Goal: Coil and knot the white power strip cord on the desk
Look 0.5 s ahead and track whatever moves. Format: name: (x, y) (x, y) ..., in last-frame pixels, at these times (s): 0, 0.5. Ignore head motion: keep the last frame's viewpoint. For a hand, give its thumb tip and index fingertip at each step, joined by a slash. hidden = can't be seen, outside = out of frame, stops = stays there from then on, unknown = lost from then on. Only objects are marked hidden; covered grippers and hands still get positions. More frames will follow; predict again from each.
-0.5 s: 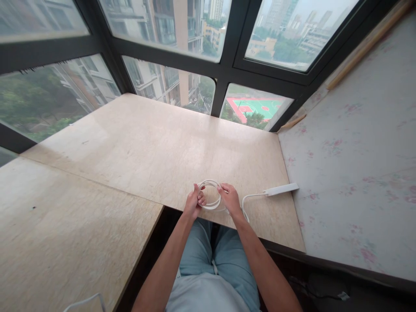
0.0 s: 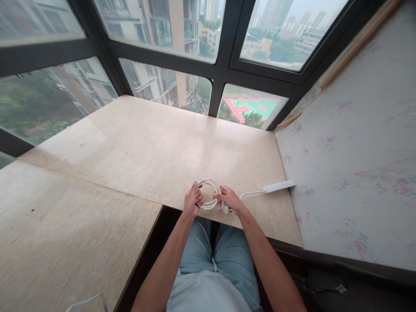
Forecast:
white power strip cord: (209, 194) (213, 187)
left hand: (197, 181)/(202, 187) (210, 178)/(210, 179)
right hand: (213, 194)/(214, 189) (220, 187)/(220, 187)

